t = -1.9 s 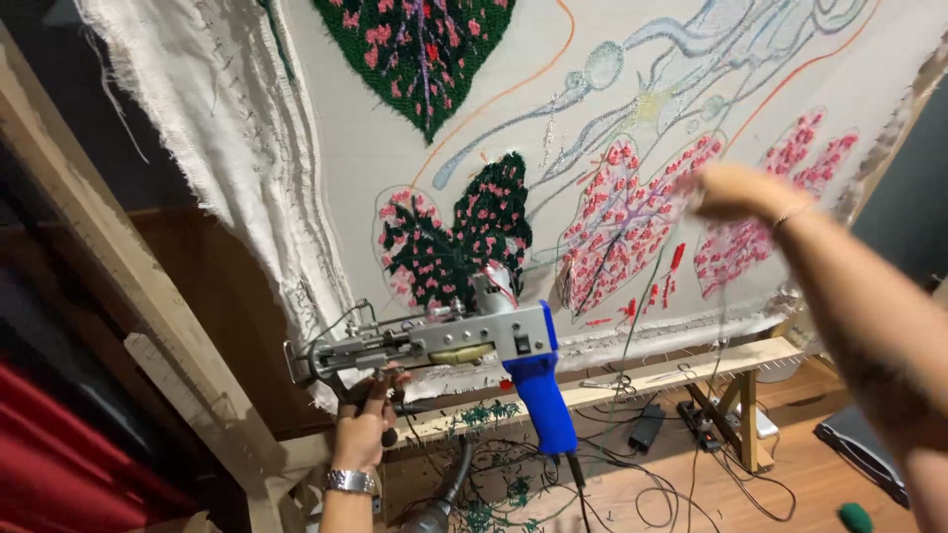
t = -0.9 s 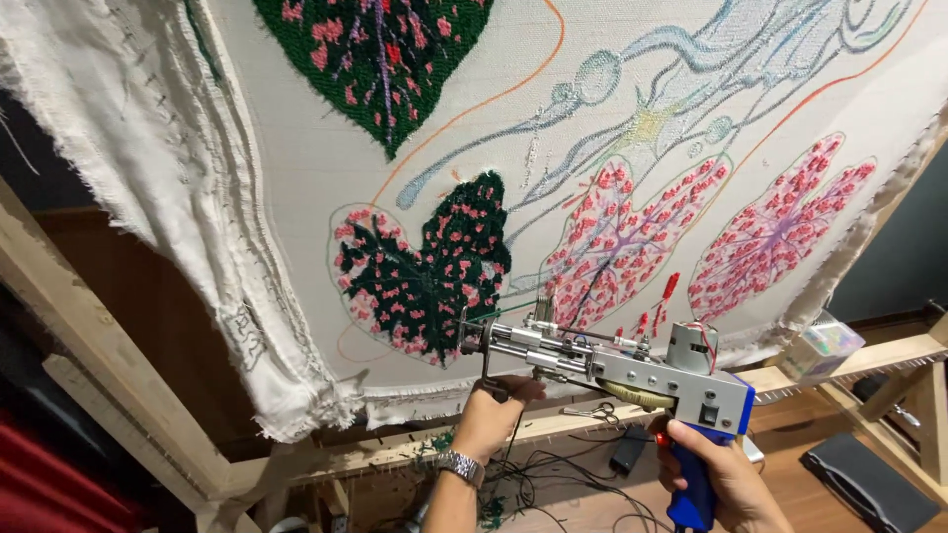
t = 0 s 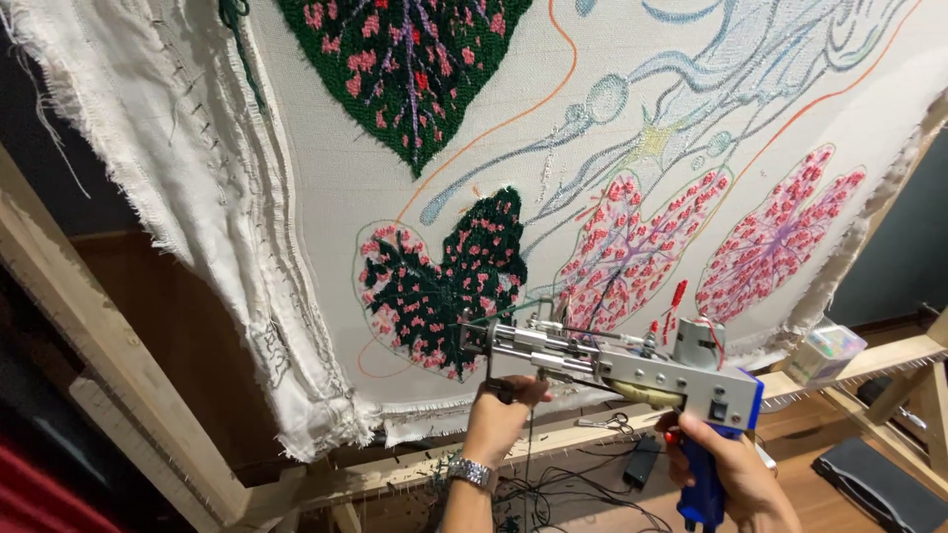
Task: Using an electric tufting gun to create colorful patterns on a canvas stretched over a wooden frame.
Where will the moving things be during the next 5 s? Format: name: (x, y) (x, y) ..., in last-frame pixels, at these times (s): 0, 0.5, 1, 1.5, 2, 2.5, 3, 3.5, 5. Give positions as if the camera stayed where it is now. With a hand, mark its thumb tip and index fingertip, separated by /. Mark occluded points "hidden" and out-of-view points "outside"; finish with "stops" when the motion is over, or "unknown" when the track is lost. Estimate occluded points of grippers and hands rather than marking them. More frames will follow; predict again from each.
silver and blue electric tufting gun: (659, 378) (622, 355) (633, 354) (630, 381) (623, 363) (615, 357) (577, 347) (567, 348) (632, 367)
left hand: (543, 384)/(547, 387) (503, 367)/(512, 368) (517, 375)/(526, 378) (528, 369)/(521, 378) (533, 347)/(513, 358) (526, 342)/(507, 355) (504, 319)/(486, 330) (488, 309)/(471, 330) (562, 355)/(559, 361)
right hand: (686, 419)/(670, 425) (698, 400)/(654, 400) (714, 392)/(675, 395) (641, 438)/(637, 438) (632, 424)/(631, 412) (619, 415)/(621, 406) (570, 395)/(577, 391) (559, 401)/(573, 388) (642, 430)/(642, 416)

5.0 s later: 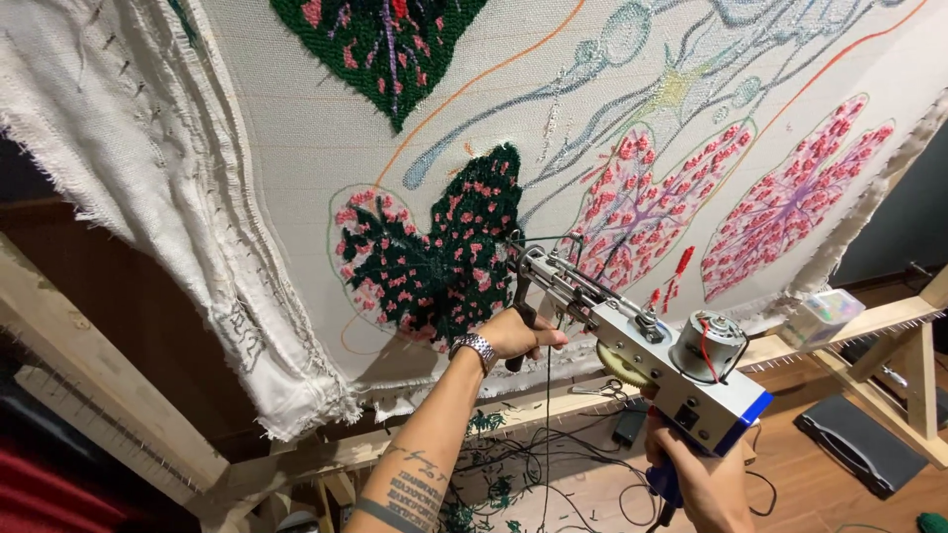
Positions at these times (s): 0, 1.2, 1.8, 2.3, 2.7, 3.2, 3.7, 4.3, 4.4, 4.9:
silver and blue electric tufting gun: (644, 352) (621, 329) (588, 320) (590, 318) (601, 321) (649, 336) (651, 338) (659, 342) stops
left hand: (566, 337)/(561, 342) (558, 320)/(553, 329) (533, 299)/(530, 299) (535, 295)/(531, 295) (531, 303)/(530, 297) (569, 317)/(570, 320) (577, 325)/(576, 319) (579, 327)/(572, 328) (578, 328)/(571, 329) (501, 256)/(486, 244)
right hand: (656, 425)/(655, 407) (632, 397)/(635, 392) (583, 378)/(583, 371) (587, 379)/(588, 368) (597, 380)/(603, 373) (659, 409)/(653, 391) (664, 415)/(658, 392) (669, 416)/(667, 396) stops

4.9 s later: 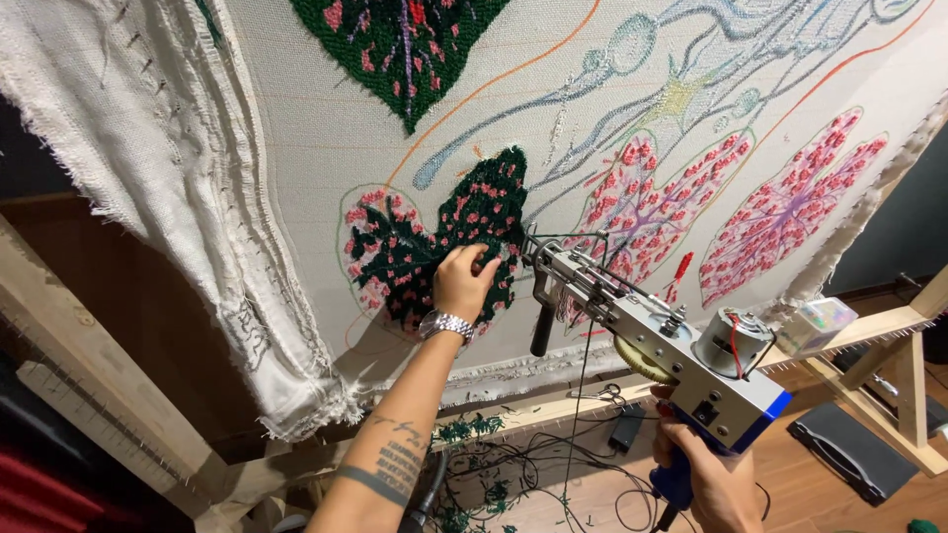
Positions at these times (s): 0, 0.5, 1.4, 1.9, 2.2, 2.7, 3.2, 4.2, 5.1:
silver and blue electric tufting gun: (659, 352) (637, 354) (628, 350) (624, 344) (610, 329) (580, 319) (589, 319) (586, 331) (623, 342)
left hand: (500, 261)/(485, 250) (481, 255)/(480, 253) (570, 338)/(565, 344) (559, 343)/(550, 348) (558, 333)/(550, 329) (536, 310)/(522, 308) (534, 304)/(531, 295) (534, 312)/(516, 305) (558, 320)/(554, 325)
right hand: (667, 424)/(660, 400) (651, 423)/(649, 407) (642, 420)/(639, 409) (636, 413)/(637, 402) (620, 398)/(622, 392) (578, 383)/(583, 373) (584, 381)/(589, 367) (588, 397)/(600, 383) (633, 412)/(635, 395)

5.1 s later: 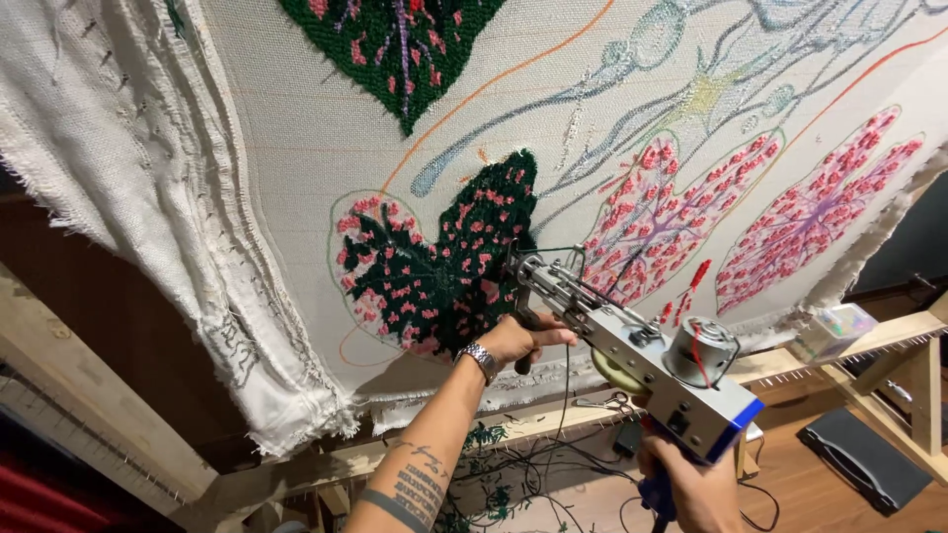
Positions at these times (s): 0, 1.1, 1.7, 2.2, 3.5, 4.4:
silver and blue electric tufting gun: (640, 360) (641, 366) (597, 338) (594, 339) (607, 338) (674, 389)
left hand: (570, 334)/(565, 338) (571, 367)/(564, 370) (552, 325)/(541, 328) (543, 318)/(534, 322) (546, 313)/(546, 307) (595, 363)/(584, 369)
right hand: (650, 437)/(652, 418) (655, 444)/(654, 428) (600, 408)/(604, 396) (589, 409)/(591, 396) (604, 409)/(606, 398) (686, 471)/(678, 441)

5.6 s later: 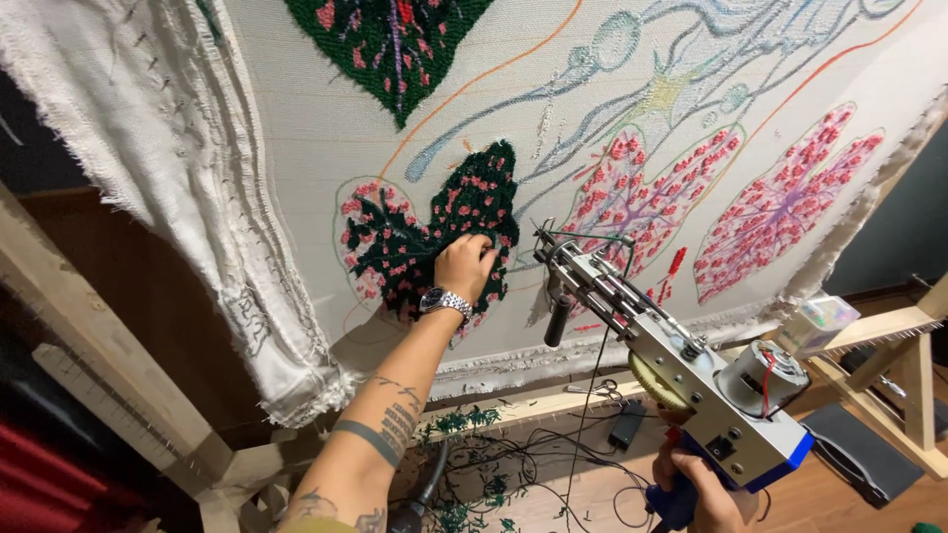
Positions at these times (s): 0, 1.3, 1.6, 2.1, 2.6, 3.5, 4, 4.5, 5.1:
silver and blue electric tufting gun: (681, 373) (701, 380) (702, 384) (699, 378) (700, 376) (630, 340) (610, 326) (581, 322) (586, 321)
left hand: (498, 254)/(489, 246) (595, 352)/(591, 356) (589, 361)/(587, 361) (593, 359)/(593, 354) (596, 350)/(576, 360) (566, 322)/(562, 335) (549, 310)/(544, 316) (525, 305)/(526, 297) (515, 303)/(528, 289)
right hand: (679, 454)/(670, 435) (720, 470)/(694, 440) (723, 475)/(699, 440) (726, 471)/(699, 438) (723, 463)/(696, 432) (643, 411)/(636, 395) (619, 393)/(616, 384) (578, 388)/(583, 380) (582, 383)/(582, 372)

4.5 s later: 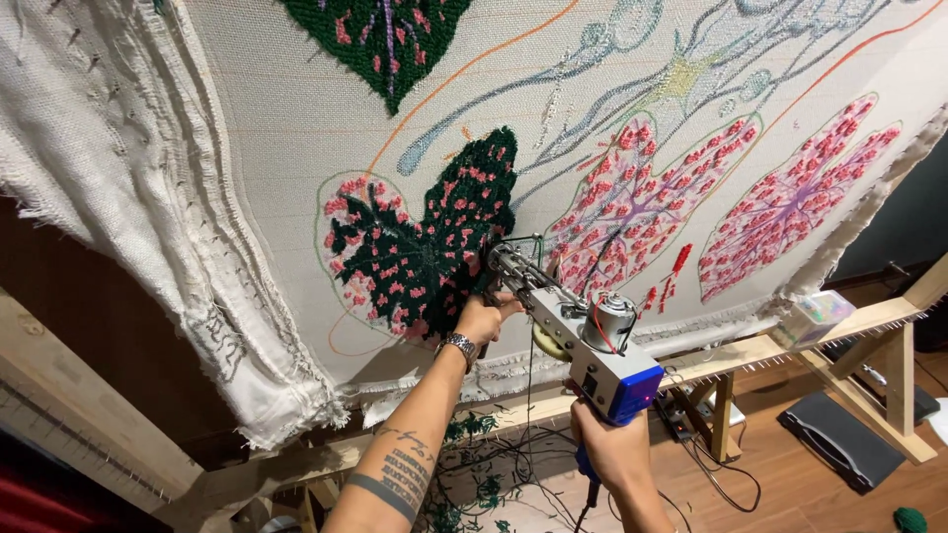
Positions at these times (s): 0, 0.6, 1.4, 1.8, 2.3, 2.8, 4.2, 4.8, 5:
silver and blue electric tufting gun: (575, 329) (581, 329) (582, 330) (588, 330) (647, 353) (647, 357) (591, 321) (600, 324) (599, 322)
left hand: (513, 309)/(514, 301) (503, 309)/(516, 293) (497, 305)/(513, 286) (500, 311)/(518, 286) (567, 327)/(573, 327) (574, 328)/(572, 334) (538, 305)/(527, 320) (542, 302)/(541, 306) (540, 298)/(539, 302)
right hand: (576, 404)/(580, 395) (580, 400)/(580, 388) (582, 407)/(583, 389) (591, 404)/(597, 390) (665, 437)/(655, 404) (669, 438)/(658, 406) (597, 392)/(593, 380) (604, 393)/(598, 380) (606, 392)/(598, 379)

